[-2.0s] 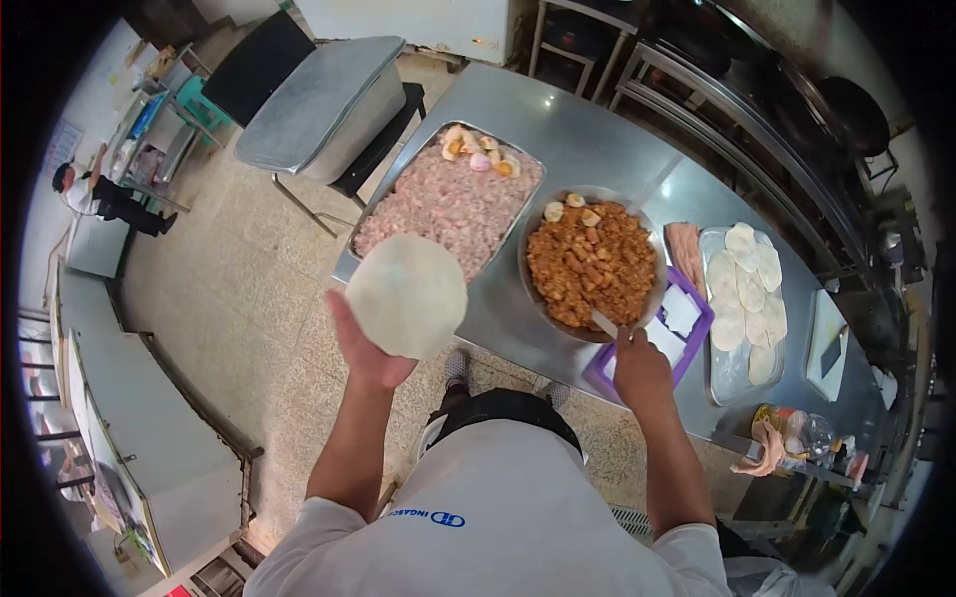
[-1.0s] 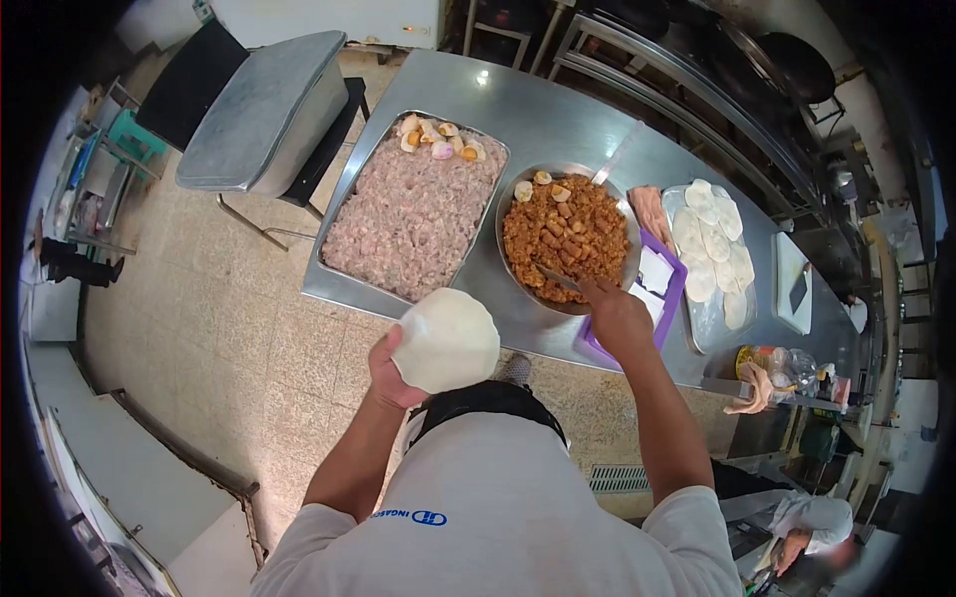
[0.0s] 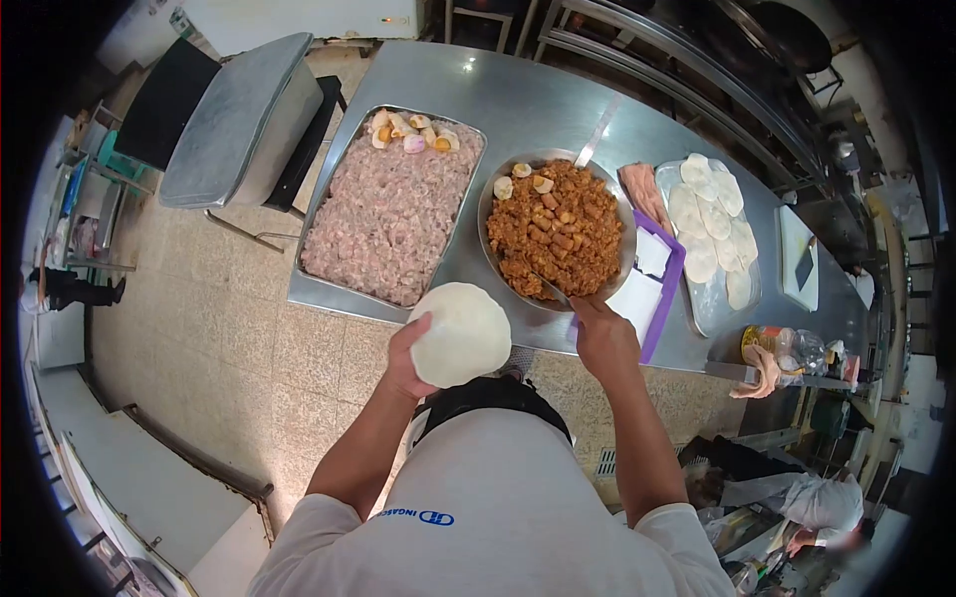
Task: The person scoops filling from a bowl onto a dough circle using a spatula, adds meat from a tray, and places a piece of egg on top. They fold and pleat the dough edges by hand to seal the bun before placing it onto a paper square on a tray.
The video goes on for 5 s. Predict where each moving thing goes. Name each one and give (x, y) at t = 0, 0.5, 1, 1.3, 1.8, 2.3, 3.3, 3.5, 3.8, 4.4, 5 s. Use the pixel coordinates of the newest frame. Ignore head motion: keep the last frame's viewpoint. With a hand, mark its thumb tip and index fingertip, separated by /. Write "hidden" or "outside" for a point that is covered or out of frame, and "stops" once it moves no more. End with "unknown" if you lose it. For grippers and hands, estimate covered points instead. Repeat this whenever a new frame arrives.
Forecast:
round dough wrapper: (459, 334) (485, 312) (479, 311) (469, 323) (483, 326) (476, 331) (479, 335) (482, 326) (489, 325) (489, 329) (477, 308)
flat metal spatula: (559, 294) (529, 320) (513, 334) (590, 309) (568, 312) (525, 347) (559, 289) (561, 302) (542, 332) (530, 341) (590, 314)
left hand: (416, 309)/(464, 293) (461, 278)/(493, 271) (457, 288)/(479, 273) (443, 297)/(474, 286) (462, 295)/(492, 291) (462, 310)/(487, 296) (445, 305)/(487, 297) (456, 300)/(490, 294) (464, 302)/(495, 292) (469, 303)/(500, 292) (449, 289)/(482, 271)
right hand: (588, 320)/(579, 300) (555, 348)/(546, 328) (561, 369)/(547, 348) (628, 347)/(615, 324) (601, 332)/(589, 313) (568, 373)/(555, 356) (598, 320)/(588, 301) (592, 322)/(580, 306) (578, 360)/(567, 339) (581, 357)/(566, 344) (636, 339)/(623, 322)

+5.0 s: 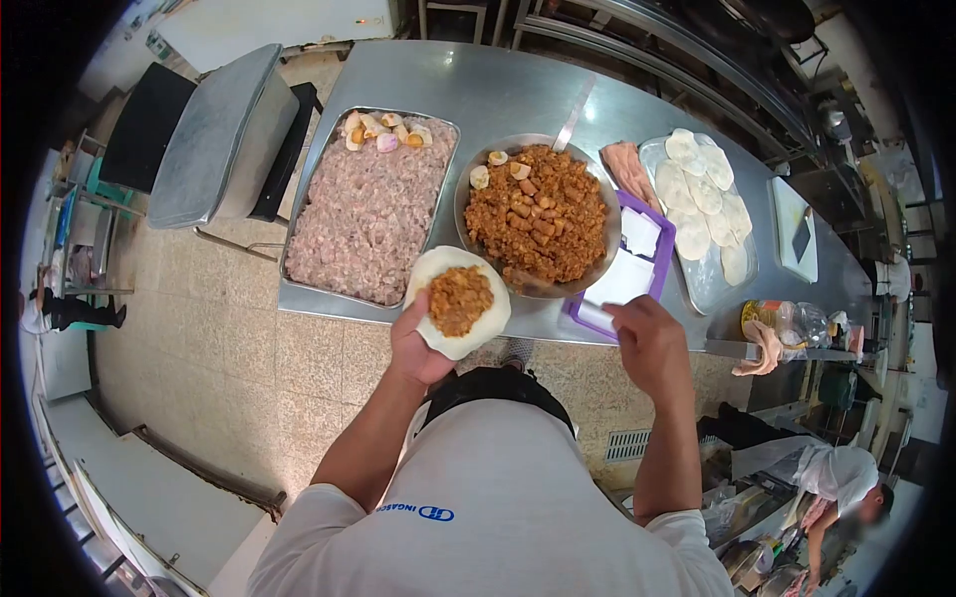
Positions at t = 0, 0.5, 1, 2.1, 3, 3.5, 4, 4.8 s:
round dough wrapper: (457, 301) (471, 313) (462, 307) (481, 251) (472, 286) (451, 309) (378, 343) (360, 355)
flat metal spatula: (574, 300) (566, 253) (557, 248) (527, 271) (556, 285) (513, 329) (406, 346) (416, 259)
left hand: (426, 285)/(461, 264) (427, 297)/(477, 272) (424, 294)/(469, 267) (457, 236)/(477, 212) (432, 282)/(477, 253) (434, 306)/(465, 277) (335, 342)/(374, 308) (329, 359)/(365, 315)
right hand: (623, 322)/(608, 305) (597, 278)/(594, 269) (584, 268)/(582, 262) (576, 311)/(569, 290) (606, 331)/(599, 311) (577, 341)/(563, 326) (458, 336)/(449, 330) (463, 255)/(441, 249)

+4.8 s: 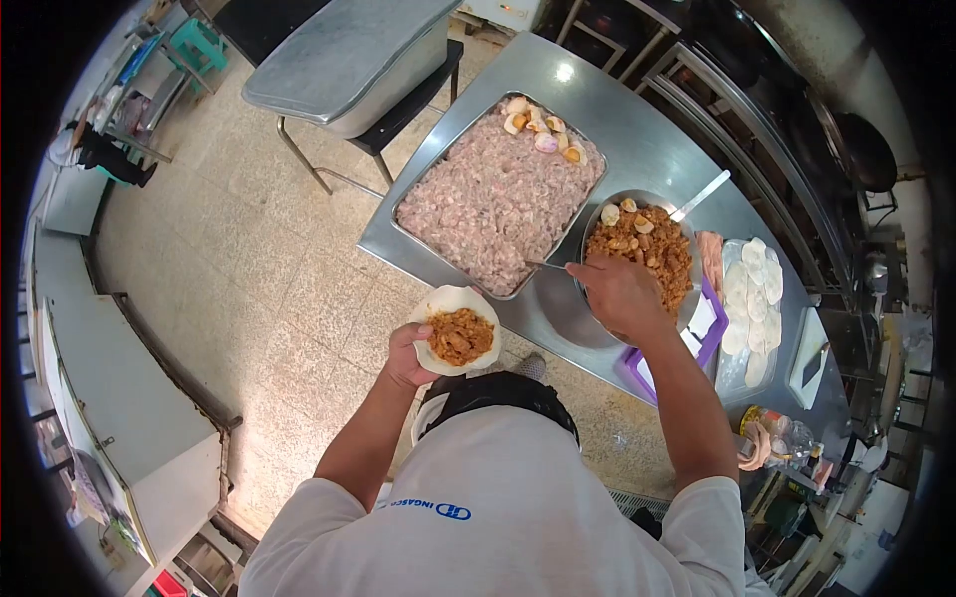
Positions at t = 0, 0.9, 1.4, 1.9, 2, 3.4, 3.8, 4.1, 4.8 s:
round dough wrapper: (456, 331) (443, 310) (474, 281) (424, 276) (421, 281) (465, 280) (495, 277) (459, 284) (429, 323)
flat metal spatula: (548, 266) (545, 284) (537, 298) (570, 266) (580, 258) (547, 302) (558, 312) (535, 320) (532, 294)
left hand: (427, 324)/(472, 294) (410, 299)/(445, 276) (448, 268)/(477, 238) (374, 266)/(416, 237) (379, 281)/(417, 245) (426, 270)/(466, 242) (443, 259)/(493, 240) (401, 266)/(452, 243) (376, 311)/(425, 288)
right hand: (594, 281)/(575, 266) (580, 308)/(564, 286) (596, 326)/(579, 303) (626, 296)/(615, 283) (624, 280)/(619, 275) (598, 333)/(589, 313) (584, 357)/(585, 334) (584, 347)/(572, 324) (576, 307)/(565, 300)

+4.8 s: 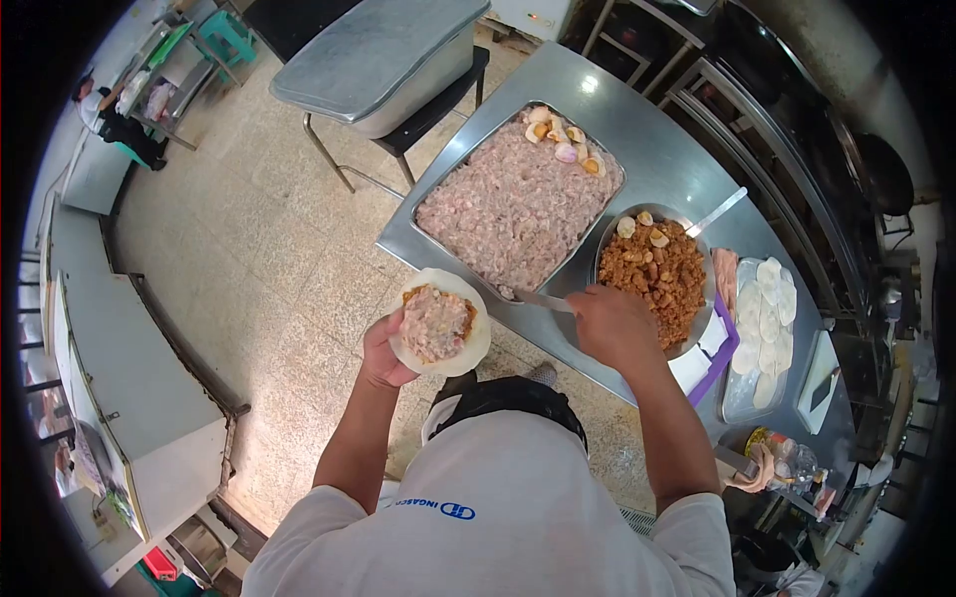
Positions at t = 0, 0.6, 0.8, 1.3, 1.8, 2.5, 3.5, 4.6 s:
round dough wrapper: (441, 322) (492, 299) (482, 289) (495, 297) (512, 298) (530, 313) (586, 304) (576, 312)
flat metal spatula: (544, 300) (546, 308) (562, 319) (404, 398) (633, 295) (695, 263) (692, 281) (678, 279)
left hand: (389, 307)/(439, 288) (449, 267)/(499, 261) (440, 255)/(488, 245) (450, 263)/(500, 253) (464, 261)/(517, 257) (483, 287)/(527, 267) (560, 282)/(587, 267) (551, 290)/(575, 272)
right hand: (586, 315)/(576, 308) (596, 341)/(590, 323) (629, 369)/(619, 344) (539, 540)/(544, 525) (536, 520)/(546, 496) (717, 297)/(712, 282) (709, 312)/(709, 300) (697, 296)/(697, 292)

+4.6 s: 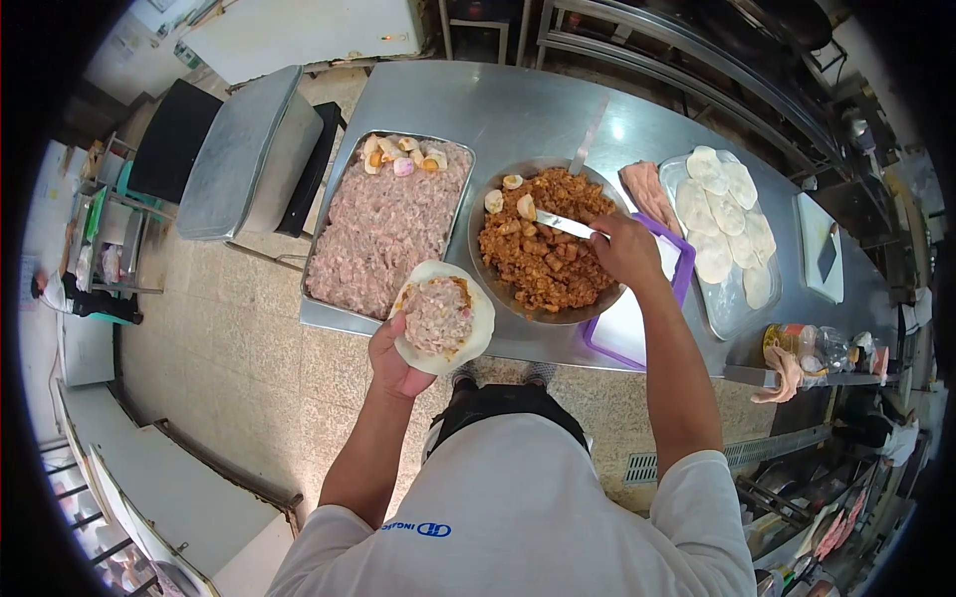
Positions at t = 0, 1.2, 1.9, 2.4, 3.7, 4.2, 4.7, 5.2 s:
round dough wrapper: (442, 316) (473, 311) (445, 328) (502, 356) (502, 352) (496, 349) (489, 349) (460, 356)
flat metal spatula: (566, 225) (535, 303) (629, 309) (641, 324) stops
boiled egg piece: (527, 207) (471, 296) (456, 318) (502, 364) (498, 363) (495, 356) (488, 357) (463, 358)
left hand: (394, 311)/(434, 277) (439, 290)/(473, 268) (411, 302)/(460, 287) (492, 346)/(498, 325) (494, 331)/(501, 310) (482, 327)/(491, 307) (488, 328)/(496, 311) (437, 331)/(454, 307)
right hand: (598, 231)/(597, 228) (602, 337)/(582, 310) (672, 326)/(664, 312) (568, 317)/(506, 315) (552, 319)/(513, 309) (547, 309)/(503, 304) (526, 306)/(489, 304) (524, 319)/(483, 303)

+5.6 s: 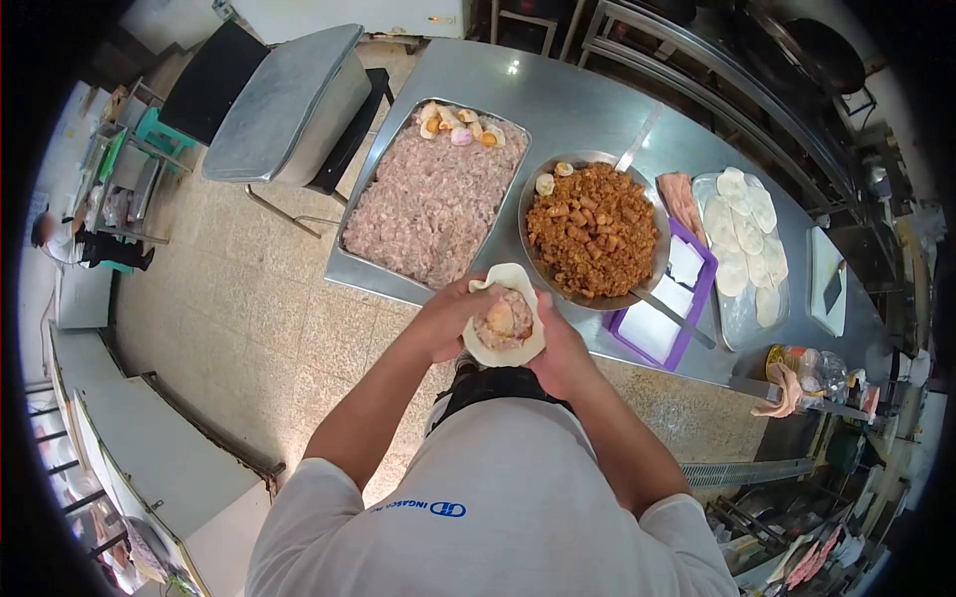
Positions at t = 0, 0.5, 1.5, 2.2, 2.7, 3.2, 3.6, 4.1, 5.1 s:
round dough wrapper: (505, 316) (478, 314) (475, 332) (482, 335) (487, 333) (490, 334) (488, 333) (489, 337) (493, 340)
boiled egg piece: (500, 316) (488, 315) (473, 345) (487, 347) (493, 342) (501, 343) (498, 340) (497, 340) (508, 346)
left hand: (500, 288)/(509, 274) (403, 251)/(471, 242) (392, 275)/(465, 258) (403, 271)/(483, 269) (398, 272)/(483, 265) (387, 273)/(488, 270) (374, 273)/(496, 267) (374, 279)/(490, 280) (398, 305)/(502, 295)
right hand: (546, 283)/(514, 280) (559, 323)/(558, 327) (533, 331)/(542, 335) (541, 329)/(553, 330) (544, 329)/(555, 328) (550, 327)/(559, 324) (546, 323)/(557, 319) (546, 330)/(555, 319) (551, 339)/(559, 331)

